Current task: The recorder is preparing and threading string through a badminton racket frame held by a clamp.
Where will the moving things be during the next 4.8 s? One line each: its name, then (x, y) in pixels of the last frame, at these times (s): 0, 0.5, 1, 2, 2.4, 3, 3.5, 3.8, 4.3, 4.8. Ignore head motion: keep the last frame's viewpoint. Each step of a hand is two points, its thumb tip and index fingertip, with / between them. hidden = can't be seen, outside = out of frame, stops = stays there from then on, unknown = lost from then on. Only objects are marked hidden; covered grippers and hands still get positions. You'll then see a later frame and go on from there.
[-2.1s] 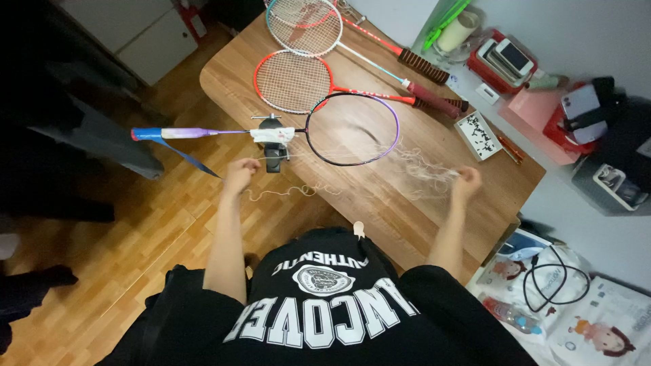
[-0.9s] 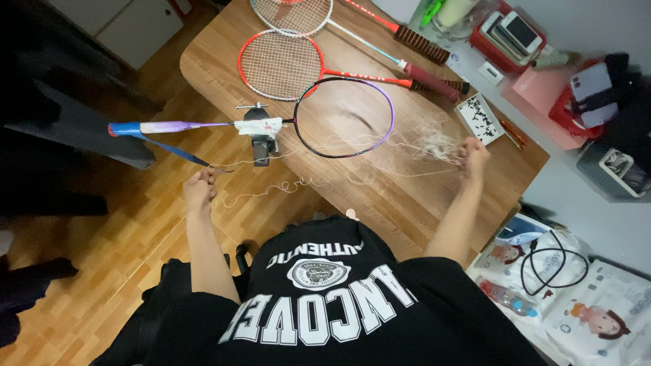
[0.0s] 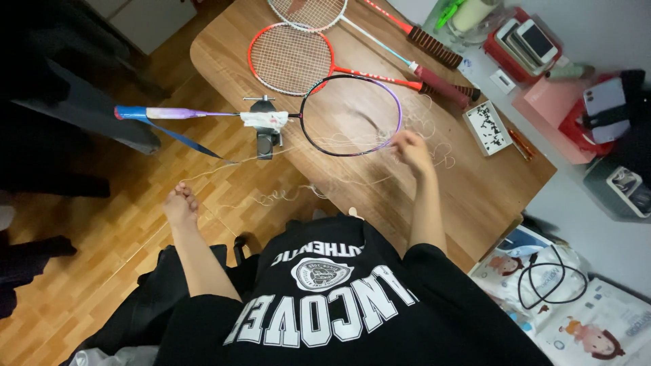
white racket string: (376, 153) (425, 162) (432, 159) (434, 151) (444, 148) (448, 130) stops
left hand: (174, 187)/(182, 184) (171, 182)/(178, 180) (207, 175)/(215, 175) (373, 157)/(383, 147) (407, 142)/(406, 140) (402, 145)/(405, 128) (408, 136)/(408, 133) (411, 135)/(410, 132) (408, 138)/(406, 135) (409, 138)/(404, 138)
right hand: (398, 135)/(390, 141) (505, 153)/(495, 157) (495, 158)/(486, 162) (474, 158)/(471, 155) (480, 157)/(476, 159) (413, 141)/(415, 135) (415, 135)/(414, 134) (414, 132)/(414, 131) (412, 135)/(412, 135) (407, 138)/(409, 138)

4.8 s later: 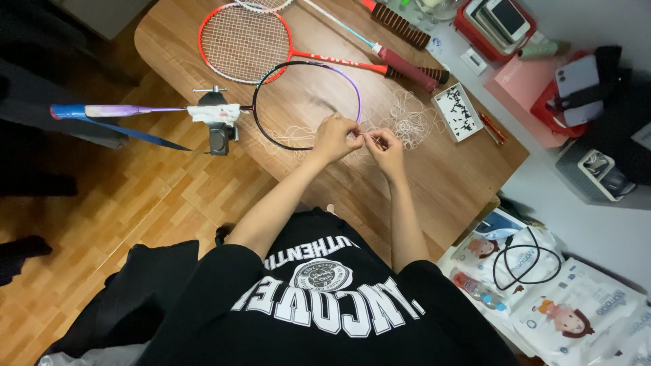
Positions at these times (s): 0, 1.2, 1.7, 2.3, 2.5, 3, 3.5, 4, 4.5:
left hand: (363, 138)/(358, 137) (364, 132)/(362, 131) (357, 124)/(360, 123) (362, 122)/(363, 123) (362, 129)/(362, 126) (362, 131)/(358, 128) (359, 123)/(361, 119) (362, 127)/(363, 125) (362, 119)/(362, 127)
right hand: (363, 137)/(365, 137) (364, 130)/(364, 128) (361, 124)/(361, 124) (365, 125)/(368, 123) (367, 125)/(369, 122) (362, 128)/(366, 124) (372, 128)/(373, 126) (362, 130)/(365, 130) (363, 129)/(364, 130)

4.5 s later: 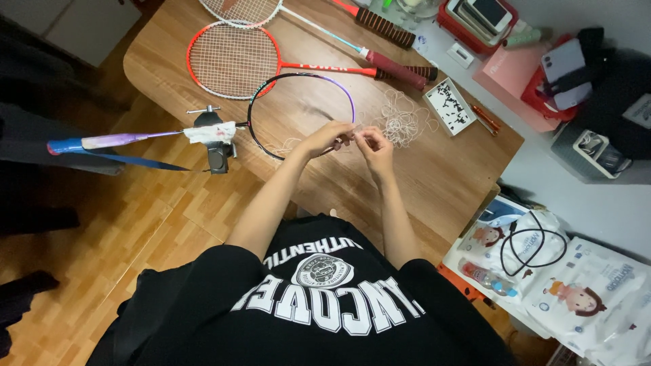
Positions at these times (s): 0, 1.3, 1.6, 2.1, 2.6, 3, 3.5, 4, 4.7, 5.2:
white racket string: (397, 124) (377, 122) (376, 123) (374, 123) (375, 121) (376, 120) (377, 120) (375, 120) (373, 124) (371, 128)
left hand: (352, 126)/(353, 134) (353, 131)/(360, 126) (352, 135)/(358, 124) (349, 134)/(358, 123) (351, 137)/(357, 124) (353, 137)/(359, 124) (351, 135)/(353, 127) (350, 133)/(355, 123) (347, 142)/(349, 139) (339, 136)/(341, 135)
right hand: (354, 136)/(355, 136) (376, 140)/(370, 143) (380, 135)/(372, 136) (378, 133)/(371, 135) (375, 131)/(368, 132) (361, 139)/(357, 136) (355, 137)/(357, 133) (349, 141)/(355, 137) (362, 143)/(364, 141) (395, 140)/(391, 156)

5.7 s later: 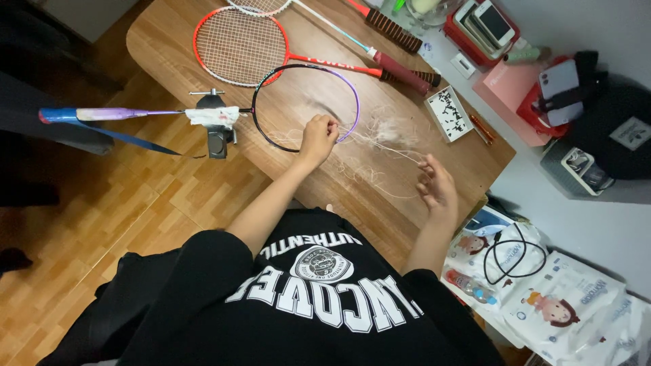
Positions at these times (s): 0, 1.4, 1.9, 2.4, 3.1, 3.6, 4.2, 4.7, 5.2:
white racket string: (381, 135) (361, 143) (366, 148) (359, 138) (368, 156) (360, 147) (356, 145) (341, 128) (347, 130)
left hand: (336, 129)/(337, 127) (327, 131)/(328, 131) (348, 137)/(346, 130) (414, 159)/(429, 142) (468, 207)/(471, 199) (355, 92)/(359, 102) (364, 140)/(374, 141) (354, 155)/(366, 149) (354, 157)/(369, 149)
right hand: (426, 158)/(429, 166) outside (615, 223)/outside (555, 206)/(599, 177) (444, 280)/(488, 163) (609, 335)/(604, 330) outside unknown

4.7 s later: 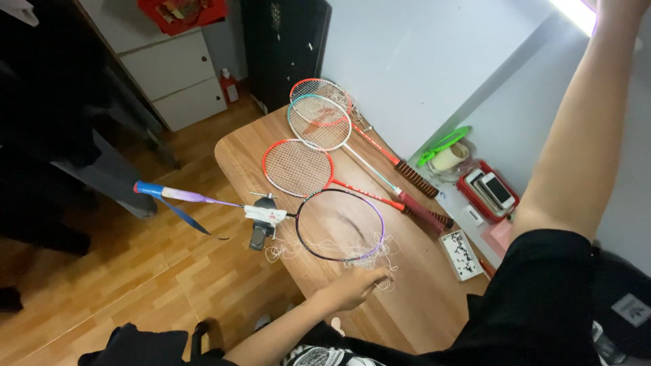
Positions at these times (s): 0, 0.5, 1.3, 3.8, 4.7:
white racket string: (371, 258) (374, 260) (381, 268) (389, 295) (426, 308)
left hand: (379, 284)/(390, 281) (378, 285)/(392, 280) (408, 323)/(414, 320) (381, 346)/(360, 331) (398, 304)/(391, 286)

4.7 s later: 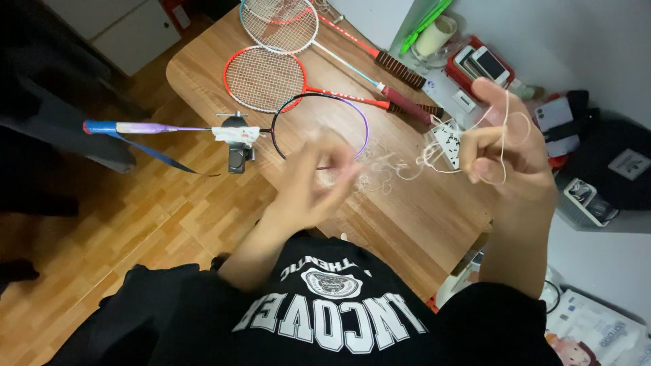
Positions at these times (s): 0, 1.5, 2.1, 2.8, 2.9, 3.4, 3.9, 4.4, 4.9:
white racket string: (387, 168) (367, 180) (346, 182) (332, 194) (334, 194) (338, 193) (338, 191) (337, 191) (351, 190)
left hand: (358, 170)/(347, 152) (334, 151)/(343, 147) (345, 201)/(353, 191) (305, 191)/(298, 188) (307, 192)/(299, 187) (341, 154)/(348, 140) (332, 163)/(331, 163) (326, 176)/(327, 174) (344, 161)/(350, 159)

